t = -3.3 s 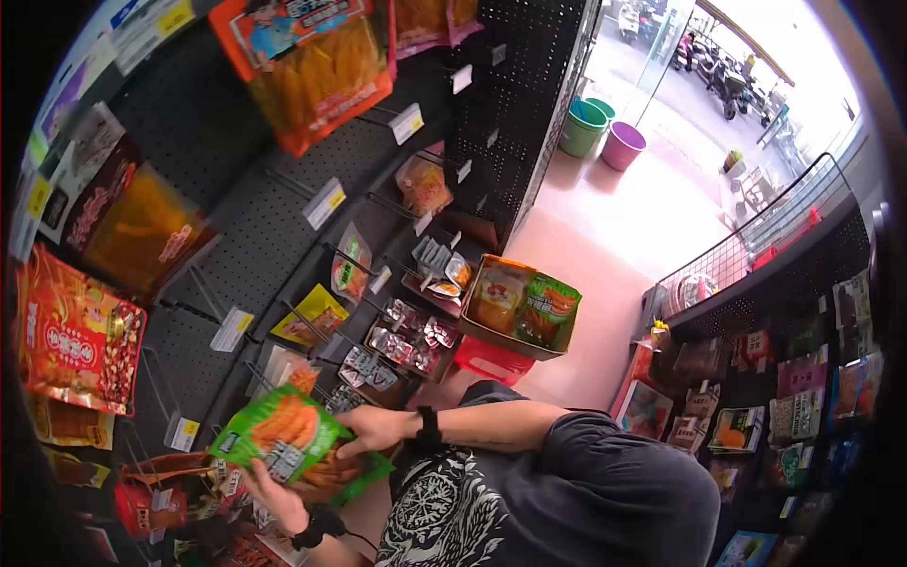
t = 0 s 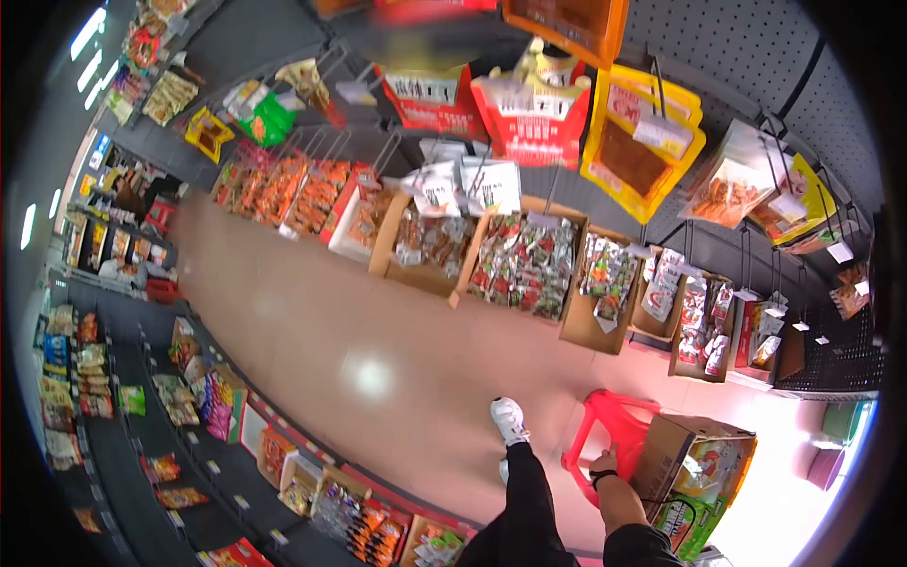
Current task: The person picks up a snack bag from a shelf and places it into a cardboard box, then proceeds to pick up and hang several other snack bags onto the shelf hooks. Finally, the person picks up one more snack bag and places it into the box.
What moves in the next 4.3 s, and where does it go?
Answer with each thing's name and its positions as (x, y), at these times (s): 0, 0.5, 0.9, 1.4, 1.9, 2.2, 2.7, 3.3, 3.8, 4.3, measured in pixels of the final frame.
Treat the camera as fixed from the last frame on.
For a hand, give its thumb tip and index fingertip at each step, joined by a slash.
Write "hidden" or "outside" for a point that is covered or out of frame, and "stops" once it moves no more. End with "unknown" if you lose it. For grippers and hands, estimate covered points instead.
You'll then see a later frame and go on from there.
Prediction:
orange snack bag: hidden outside outside outside (497, 3) outside (714, 389) (636, 429) (648, 442) (653, 449)

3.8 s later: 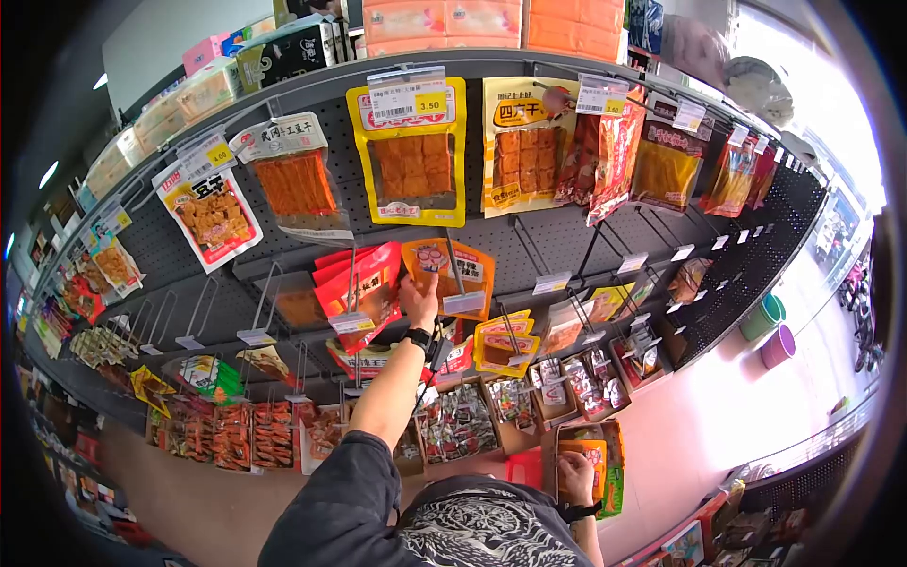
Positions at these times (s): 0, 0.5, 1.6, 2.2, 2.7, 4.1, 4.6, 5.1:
orange snack bag: (451, 278) (454, 292) (523, 426) (589, 451) hidden hidden hidden (593, 458)
red snack bag: (361, 295) (361, 295) (361, 295) (361, 295) (361, 295) (351, 372) (376, 376) (551, 441)
left hand: (433, 276)/(404, 272) (424, 295)/(423, 293) (482, 415)/(483, 412) (511, 515)/(518, 539) outside (332, 492)/(337, 489) (378, 459)/(381, 455) (466, 475)/(471, 473)
right hand: (562, 460)/(564, 454) (536, 444)/(536, 438) (543, 447)/(543, 438) (591, 467)/(608, 459) (445, 367)/(446, 342) (368, 369)/(369, 353) (397, 386)/(391, 378) (572, 456)/(570, 449)

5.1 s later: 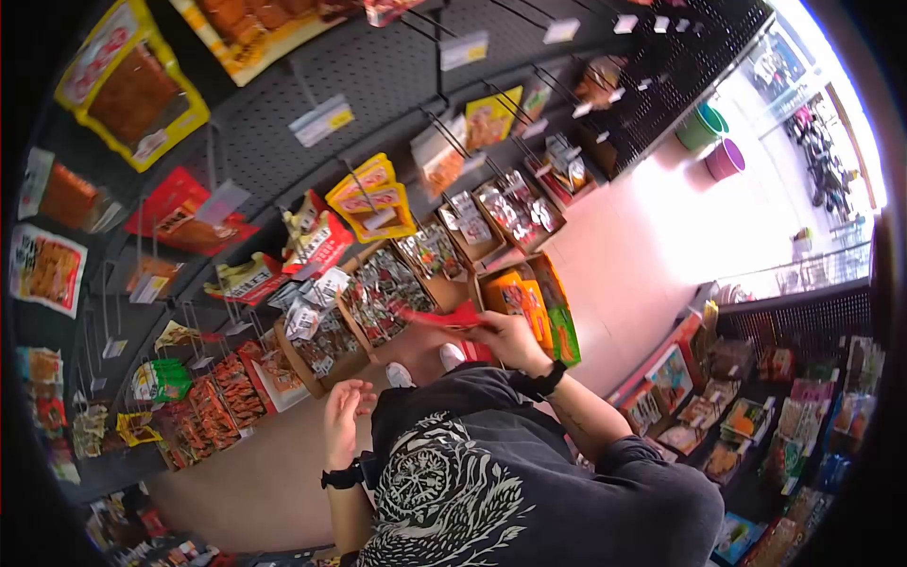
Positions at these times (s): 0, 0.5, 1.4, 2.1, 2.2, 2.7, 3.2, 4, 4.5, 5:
red snack bag: (442, 318) (525, 299) (517, 339) stops
red snack bag: (191, 215) (191, 215) (201, 212) (190, 311) (197, 315) (354, 384) (502, 323) (511, 336) (522, 321) (522, 321)
red snack bag: hidden hidden (183, 211) (183, 211) (183, 211) (183, 211) (183, 211) (183, 211) (186, 224) (183, 315)
left hand: (352, 391)/(359, 385) (408, 373)/(409, 365) (199, 244)/(186, 246) (147, 341)/(155, 335) (151, 346)/(152, 328) (335, 345)/(350, 333) (428, 339)/(428, 318) (184, 265)/(169, 256) (185, 260)/(188, 251) (164, 335)/(172, 323)
right hand: (476, 332)/(471, 322) (540, 317)/(538, 315) (356, 308)/(354, 297) (315, 347)/(315, 336) (328, 352)/(329, 342) (444, 412)/(398, 365) (542, 334)/(543, 325) (447, 291)/(447, 283) (302, 352)/(301, 340) (300, 338)/(296, 330)

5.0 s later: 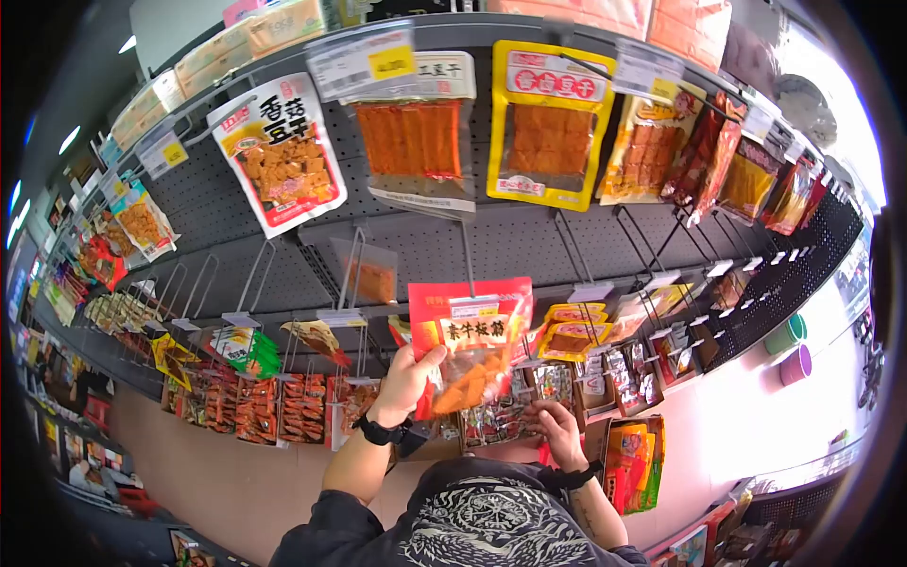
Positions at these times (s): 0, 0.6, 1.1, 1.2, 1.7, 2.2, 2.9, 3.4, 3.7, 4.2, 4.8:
red snack bag: (468, 344) (464, 337) (461, 350) (461, 353) (619, 450) (654, 456) (629, 471) stops
clear bag of orange snacks: (368, 274) (368, 274) (368, 274) (368, 274) (368, 274) (368, 274) (368, 274) (381, 278) (358, 335) (437, 412) (649, 466)
left hand: (440, 349)/(450, 344) (433, 346)/(437, 333) (420, 346)/(429, 325) (426, 353)/(431, 335) (613, 458)/(618, 451) (567, 448)/(567, 440) (409, 350)/(409, 347) (359, 282)/(359, 276) (331, 323)/(333, 325) (407, 394)/(408, 403) (554, 507)/(551, 499)
right hand: (541, 412)/(534, 405) (621, 442)/(615, 438) (629, 434)/(622, 432) (628, 436)/(621, 431) (630, 478)/(631, 453) (659, 480)/(665, 475) (633, 485)/(648, 477) (525, 412)/(524, 403) (493, 430)/(495, 424) (519, 474)/(522, 452) (648, 476)/(650, 471)

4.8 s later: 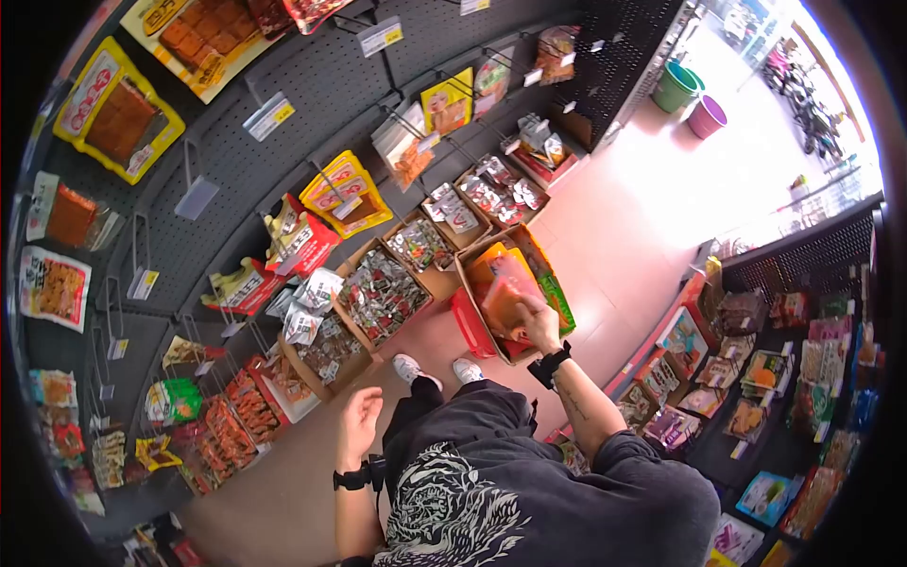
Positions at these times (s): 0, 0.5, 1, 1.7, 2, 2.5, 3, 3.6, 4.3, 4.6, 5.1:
clear bag of orange snacks: (510, 295) (507, 326) (507, 326) (507, 326) (507, 326) (514, 326) (374, 408) (212, 384) (203, 381) (169, 359) (168, 351)
left hand: (379, 401)/(378, 392) (372, 437)/(367, 427) (380, 440)/(371, 429) (397, 430)/(391, 418) (413, 420)/(407, 407) (412, 426)/(409, 418) (351, 412)/(339, 381) (195, 393)/(197, 383) (165, 372)/(170, 363) (138, 349)/(142, 342) (136, 343)/(137, 336)
right hand: (518, 308)/(520, 299) (572, 216)/(579, 198) unknown

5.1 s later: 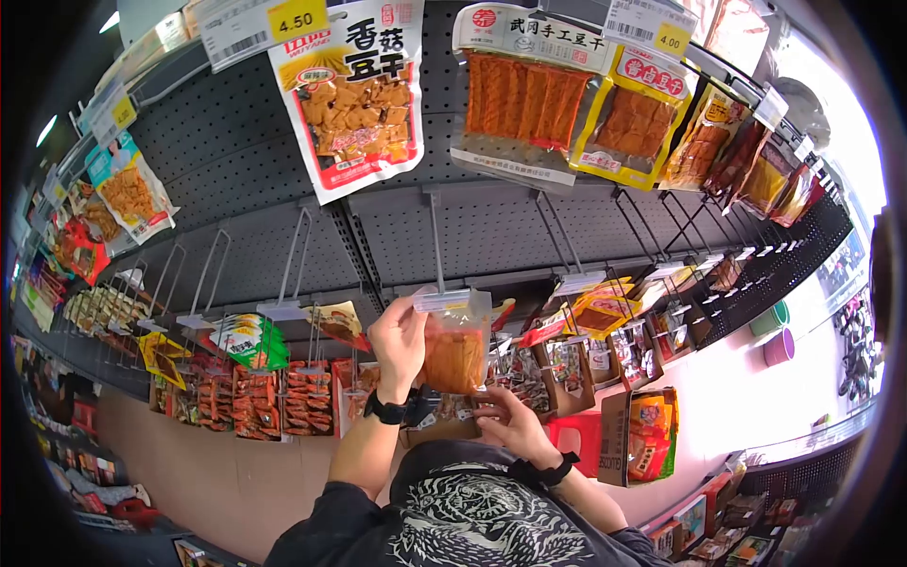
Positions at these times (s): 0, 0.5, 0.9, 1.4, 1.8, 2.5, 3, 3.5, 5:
red snack bag: (648, 449) (648, 449) (648, 449) (648, 449) (648, 449) (645, 444) (677, 416) (607, 387) (559, 293)
clear bag of orange snacks: (456, 343) (467, 360) (457, 348) (456, 338) (442, 258) (431, 243) stops
left hand: (423, 304)/(423, 295) (445, 315)/(440, 305) (440, 308)/(434, 292) (432, 298)/(426, 287) (417, 232)/(409, 220) (536, 384)/(533, 381) (637, 411)/(634, 396) (598, 373)/(591, 370) (548, 279)/(542, 275)
right hand: (482, 421)/(485, 391) (480, 413)/(480, 410) (484, 403)/(484, 399) (483, 397)/(481, 390) (528, 425)/(526, 412) (652, 465)/(663, 462) (683, 427)/(684, 423) (628, 377)/(634, 348) (585, 268)/(587, 265)

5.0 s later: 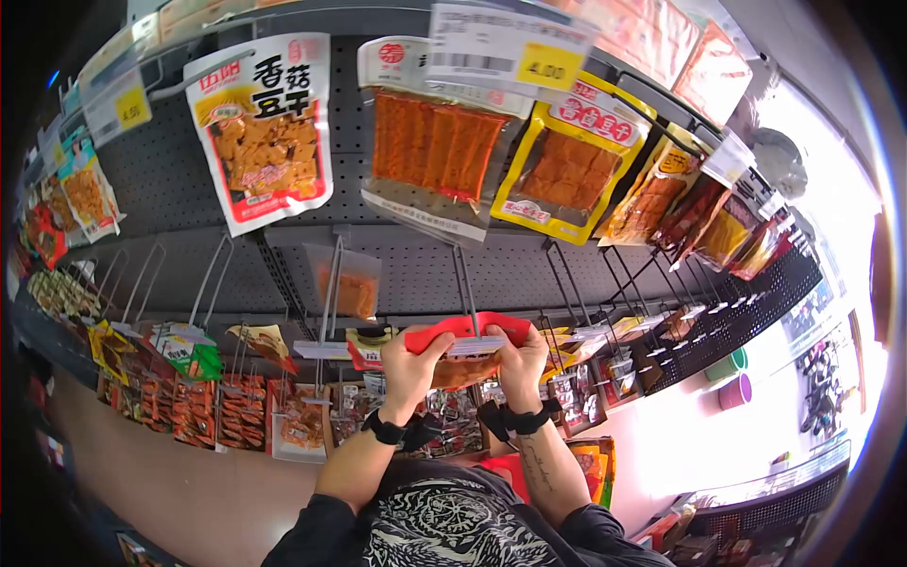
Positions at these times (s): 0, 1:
red snack bag: (465, 349) (473, 288)
left hand: (448, 335)/(444, 330) (467, 380)/(463, 367)
right hand: (493, 326)/(497, 323) (586, 489)/(591, 487)

